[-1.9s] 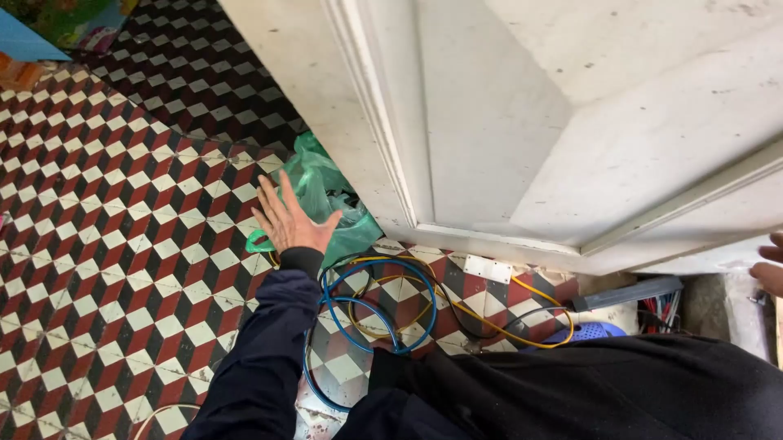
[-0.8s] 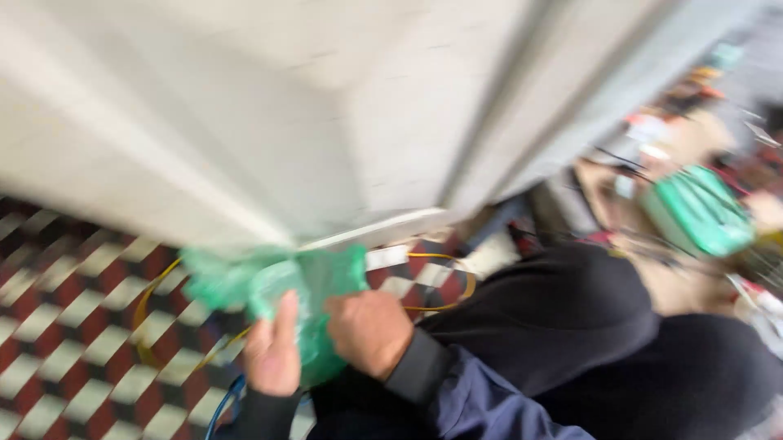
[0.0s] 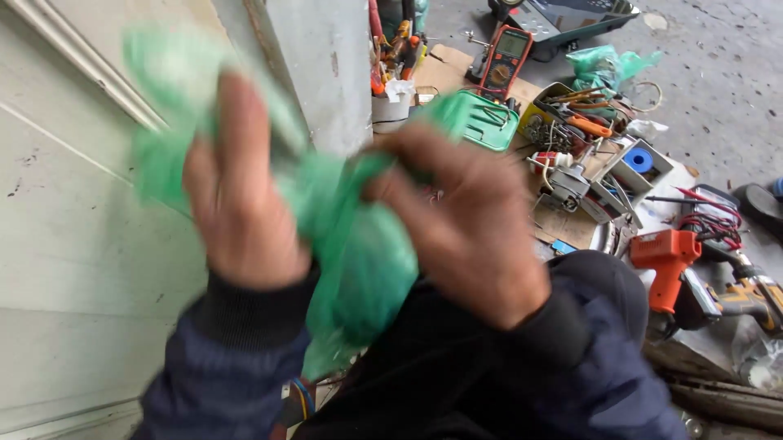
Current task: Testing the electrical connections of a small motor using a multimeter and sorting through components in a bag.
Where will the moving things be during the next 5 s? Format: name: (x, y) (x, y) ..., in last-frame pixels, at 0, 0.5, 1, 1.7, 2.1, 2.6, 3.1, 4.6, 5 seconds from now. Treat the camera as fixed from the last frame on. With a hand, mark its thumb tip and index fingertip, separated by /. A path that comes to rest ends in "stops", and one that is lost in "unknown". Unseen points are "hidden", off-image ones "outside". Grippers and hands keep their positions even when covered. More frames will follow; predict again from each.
green plastic bag of parts: (336, 232) (503, 93) (550, 105) (542, 132) (456, 172) (439, 234) (453, 231) (427, 261) (441, 251)
right hand: (375, 191)/(357, 172) (558, 5)/(542, 6) (618, 74)/(610, 68) (627, 58)/(621, 49) (522, 131)/(516, 130) (531, 213)/(527, 205) (460, 236)/(456, 232) (466, 262)/(461, 266) (478, 222)/(480, 232)

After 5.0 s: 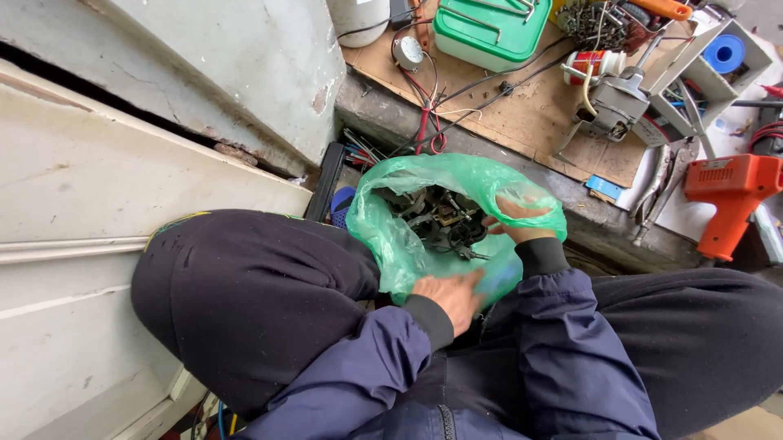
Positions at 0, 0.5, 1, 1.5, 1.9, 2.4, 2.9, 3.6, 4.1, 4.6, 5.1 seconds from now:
green plastic bag of parts: (447, 226) (448, 219) (451, 214) (455, 215) (454, 218) (445, 232) (444, 229) (450, 231) (452, 228) (451, 226) (444, 208)
brass-coloured round motor: hidden hidden hidden hidden (434, 224) (450, 290) (445, 291) (439, 214) (436, 205) hidden hidden
left hand: (478, 292)/(475, 271) (479, 289)/(463, 288) (460, 221)/(447, 192) (468, 225)/(454, 204) (445, 236)/(423, 212) (445, 301)/(441, 275) (438, 301)/(430, 277) (445, 236)/(424, 198) (425, 213)/(427, 193) (452, 205)/(431, 177) (388, 147)/(393, 111)
right hand: (492, 193)/(493, 198) (493, 181)/(497, 179) (497, 173)/(497, 150) (499, 170)/(495, 159) (501, 184)/(495, 151) (490, 229)/(490, 226) (481, 220)/(479, 212) (476, 193)/(469, 188) (485, 190)/(465, 191) (462, 183)/(462, 199) (469, 158)/(467, 187)

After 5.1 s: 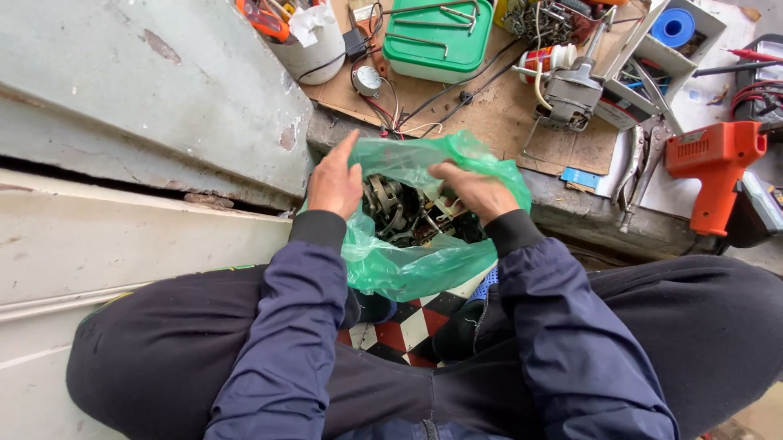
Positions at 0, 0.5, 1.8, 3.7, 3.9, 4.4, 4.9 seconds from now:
green plastic bag of parts: (416, 218) (419, 235) (449, 220) (435, 199) (420, 215) (424, 223) (444, 232)
clear plastic bag of motors: outside outside outside outside outside outside (733, 66)
left hand: (354, 166)/(354, 131) (351, 223)/(323, 187) (420, 177)/(403, 134) (443, 227)/(430, 191) (431, 246)/(427, 223) (468, 245)/(447, 244) (471, 177)/(453, 176)
right hand: (428, 167)/(437, 194) (381, 238)/(388, 224) (452, 214)/(466, 245) outside outside outside outside

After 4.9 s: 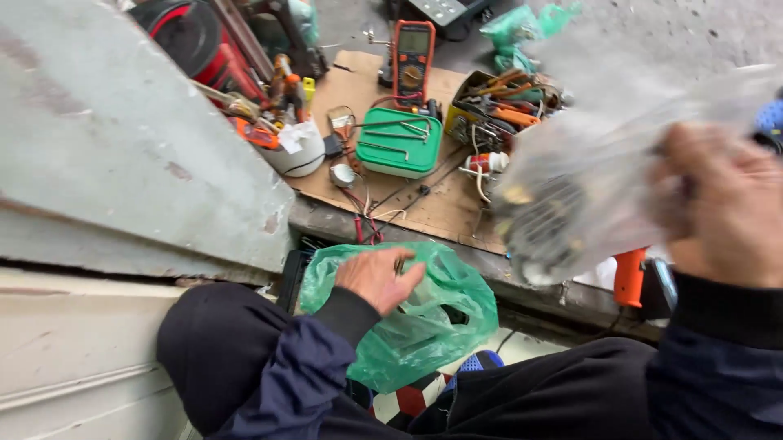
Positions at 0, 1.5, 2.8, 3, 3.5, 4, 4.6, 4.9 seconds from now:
clear plastic bag of motors: (581, 196) (418, 206) (403, 184) (400, 172) (409, 200) (411, 213) (422, 217) (423, 218)
left hand: (421, 267)/(409, 263) (437, 177)/(430, 183) (356, 152)/(353, 168) (352, 202)/(355, 178) (350, 191)/(337, 194) (421, 265)/(403, 260) (423, 212)/(414, 188) (396, 236)/(390, 204)
right hand: (690, 127)/(691, 163) (453, 262)/(478, 287) (419, 232)/(411, 244) (427, 212)/(430, 244) (438, 232)/(433, 233) (408, 200)/(392, 179) (450, 247)/(460, 248) (469, 227)/(478, 240)

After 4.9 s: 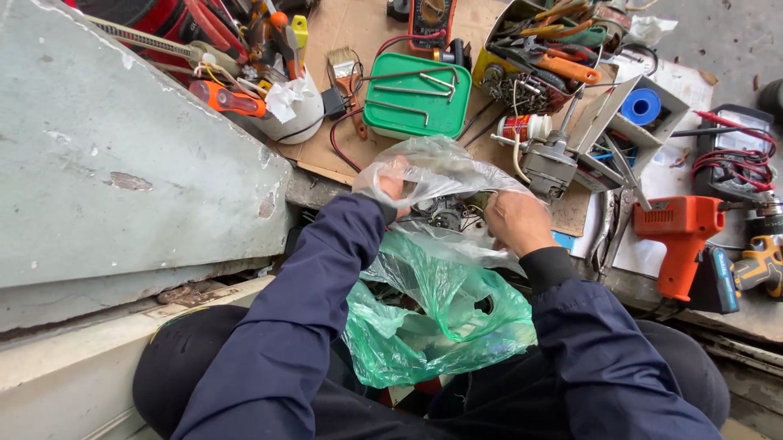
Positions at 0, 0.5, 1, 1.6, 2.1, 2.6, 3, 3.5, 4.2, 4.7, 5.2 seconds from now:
round silver motor with black wires: hidden hidden hidden (419, 192) (415, 193) (410, 166) (416, 163) stops
round metal motor with label: hidden hidden hidden hidden hidden hidden (443, 211) (449, 210) (441, 202) (430, 213) (421, 217)
left hand: (406, 207)/(399, 169) (395, 152)/(394, 138) (420, 173)/(404, 146) (423, 194)/(407, 177) (401, 177)/(399, 183) (427, 184)/(401, 169) (423, 211)/(425, 205) (446, 216)/(439, 212) (434, 213)/(430, 201) (426, 229)/(420, 216) (422, 241)/(395, 209)
right hand: (494, 205)/(503, 218) (447, 224)/(441, 209) (450, 216)/(448, 186) (471, 227)/(475, 198) (459, 243)/(464, 218) (475, 237)/(487, 207) (477, 226)/(503, 183) (478, 233)/(472, 218) (490, 217)/(507, 178) (455, 212)/(454, 206) (438, 230)/(436, 213)

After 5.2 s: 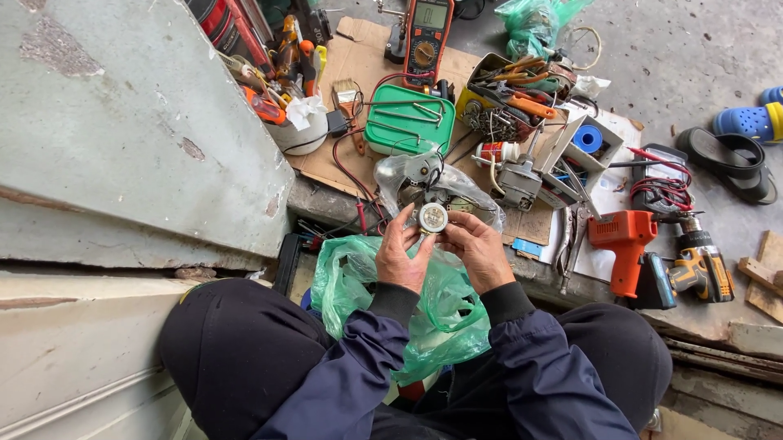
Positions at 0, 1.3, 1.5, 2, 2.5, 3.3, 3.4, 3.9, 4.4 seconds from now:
clear plastic bag of motors: (436, 193) (447, 197) (449, 194) stops
round metal motor with label: (432, 218) (450, 230) hidden hidden hidden hidden hidden hidden hidden
round silver motor with white wires: (469, 230) (469, 230) (469, 230) (475, 226) (449, 229) (452, 228) (449, 227) (438, 225) (433, 227)
left hand: (433, 237)/(411, 207) (453, 229)/(455, 211) (472, 237)/(471, 221) (472, 245)/(466, 214) (453, 245)/(446, 210) (453, 242)/(436, 223) (445, 239)/(425, 214) (425, 227)/(418, 217) (415, 226)/(416, 230)
right hand: (448, 228)/(445, 215) (482, 259)/(488, 254) (486, 255)/(491, 238) (488, 256)/(499, 254) (483, 237)/(477, 230) (462, 235)/(465, 223) (459, 236)/(463, 223) (475, 233)/(492, 201) (477, 231)/(484, 205)

